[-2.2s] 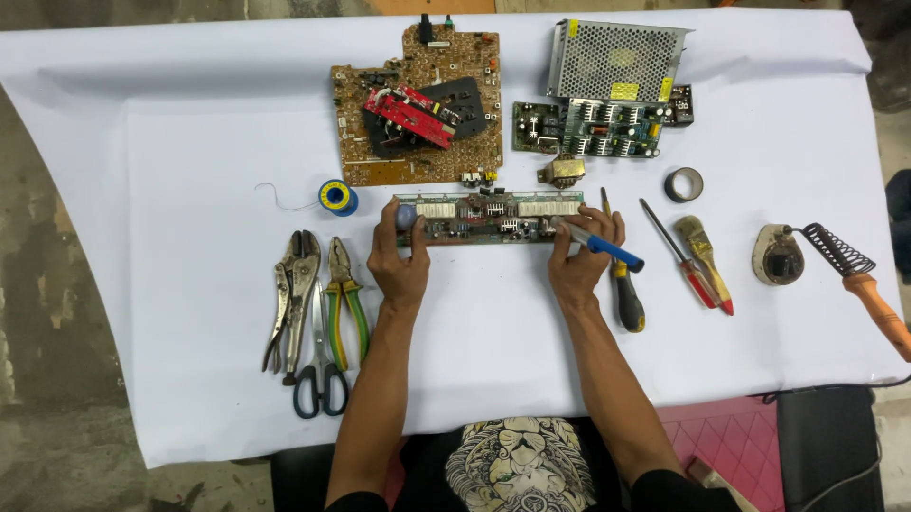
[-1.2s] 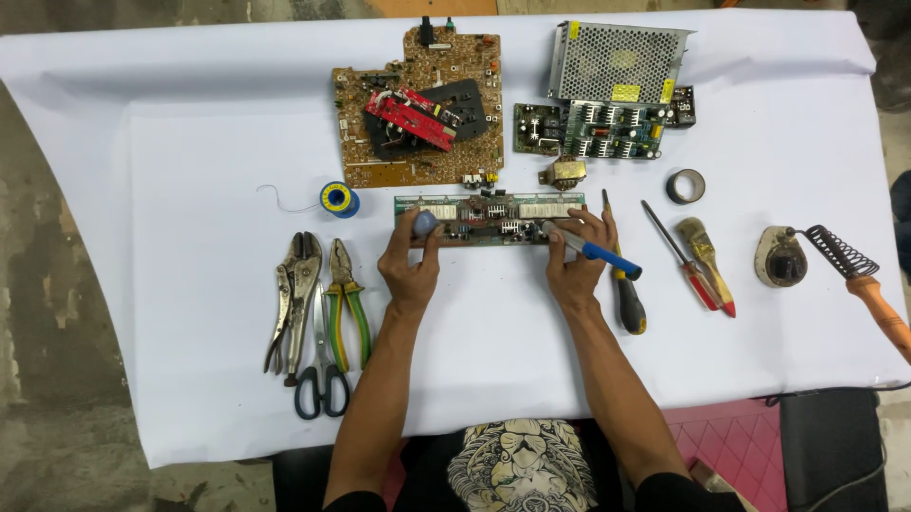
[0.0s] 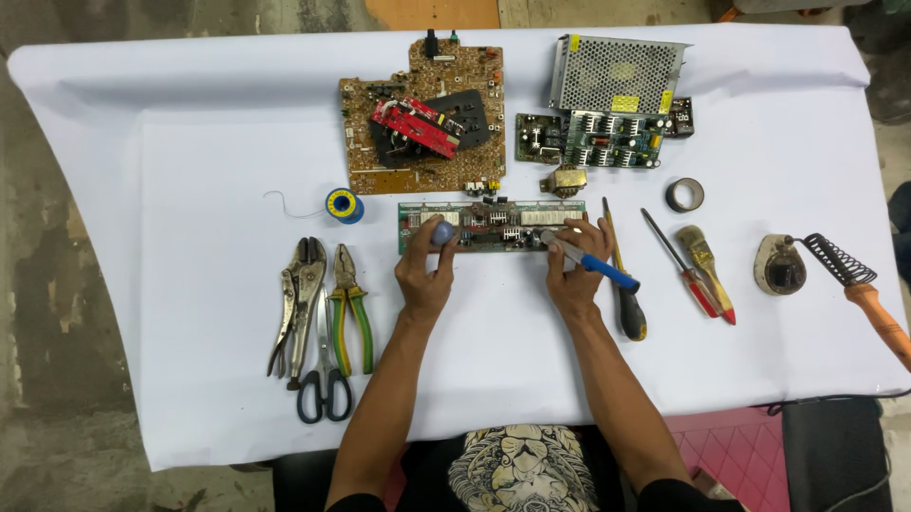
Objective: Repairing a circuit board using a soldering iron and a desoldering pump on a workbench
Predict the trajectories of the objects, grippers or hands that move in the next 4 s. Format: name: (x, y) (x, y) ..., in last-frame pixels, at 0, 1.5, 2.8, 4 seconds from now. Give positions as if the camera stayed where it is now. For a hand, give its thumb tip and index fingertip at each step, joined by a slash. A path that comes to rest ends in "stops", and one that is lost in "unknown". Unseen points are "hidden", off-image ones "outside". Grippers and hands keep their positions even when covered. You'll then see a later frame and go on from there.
blue and silver desoldering pump: (589, 262) (582, 260) (591, 244) (577, 237)
small tool with gray-blue handle: (443, 233) (463, 233) (465, 218) (467, 222)
left hand: (455, 237)/(438, 220) (475, 239)/(463, 217) (483, 222)/(467, 199) (484, 225)/(466, 205)

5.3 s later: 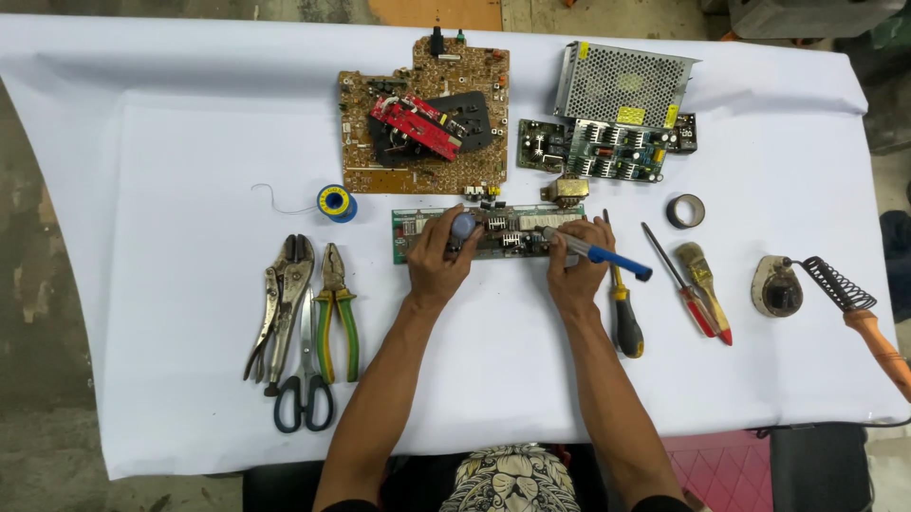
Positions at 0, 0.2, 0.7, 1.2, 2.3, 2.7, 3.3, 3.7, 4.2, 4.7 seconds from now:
blue and silver desoldering pump: (596, 253) (586, 253) (564, 254) (559, 253) (565, 245) (571, 246) (568, 247) (583, 241) (587, 247) (599, 245)
left hand: (483, 228)/(464, 209) (484, 229)/(467, 208) (492, 231)/(477, 207) (485, 230)/(470, 204) (488, 236)/(482, 212) (490, 232)/(476, 208) (488, 230)/(472, 207) stops
right hand: (554, 233)/(560, 235) (549, 234)/(555, 236) (529, 235)/(543, 236) (530, 239)/(537, 234) (532, 239)/(544, 232) (537, 238)/(546, 232) (533, 236)/(541, 230) (550, 227)/(560, 224) (555, 231)/(565, 227) (566, 233)/(570, 233)

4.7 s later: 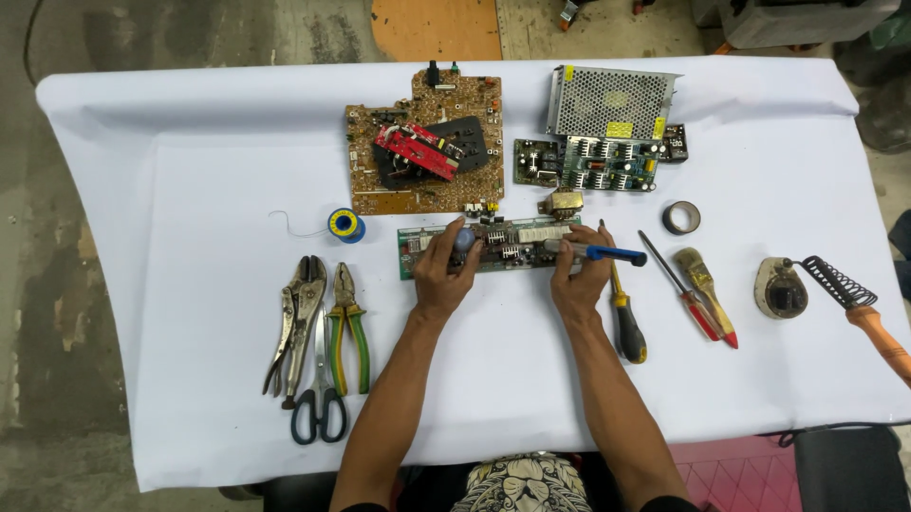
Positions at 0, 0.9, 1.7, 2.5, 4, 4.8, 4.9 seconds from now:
blue and silver desoldering pump: (594, 252) (588, 255) (588, 258) (562, 260) (563, 250) (559, 224) (567, 216)
right hand: (561, 241)/(565, 241) (555, 248)/(561, 243) (556, 249)/(560, 243) (529, 252)/(539, 242) (534, 246)/(542, 240) (524, 227)/(538, 225) (530, 223)/(542, 221)

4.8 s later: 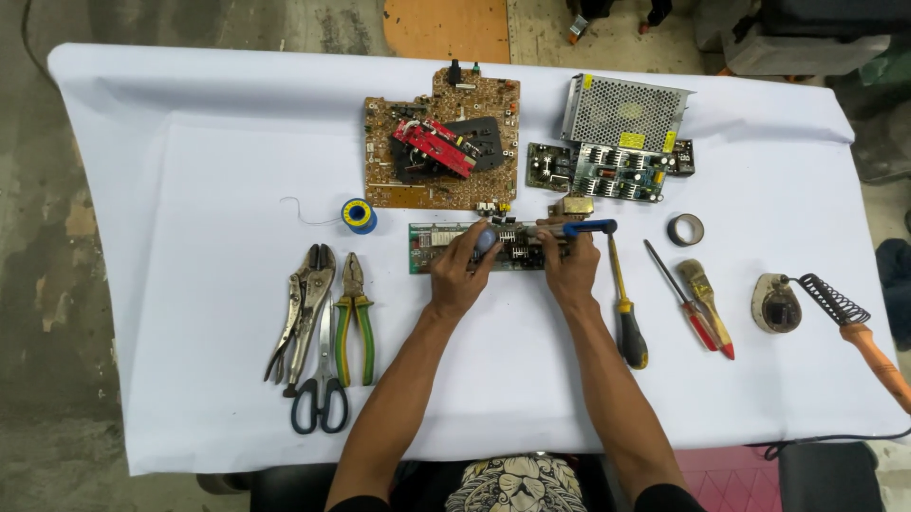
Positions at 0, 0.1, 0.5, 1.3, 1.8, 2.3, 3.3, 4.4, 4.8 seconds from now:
blue and silver desoldering pump: (572, 228) (580, 220) (600, 220) (621, 224) (639, 231) (576, 212) (602, 224) (676, 263) (624, 239)
yellow and black screwdriver: (623, 300) (623, 300) (623, 300) (623, 300) (623, 300) (623, 300) hidden (662, 286) (662, 290)
right hand: (537, 228)/(550, 228) (544, 225)/(555, 224) (571, 221)/(582, 217) (595, 222)/(602, 218) (613, 224)/(612, 221) (588, 229)/(580, 195) (572, 218)/(580, 213) (648, 242)/(653, 230) (588, 233)/(588, 229)

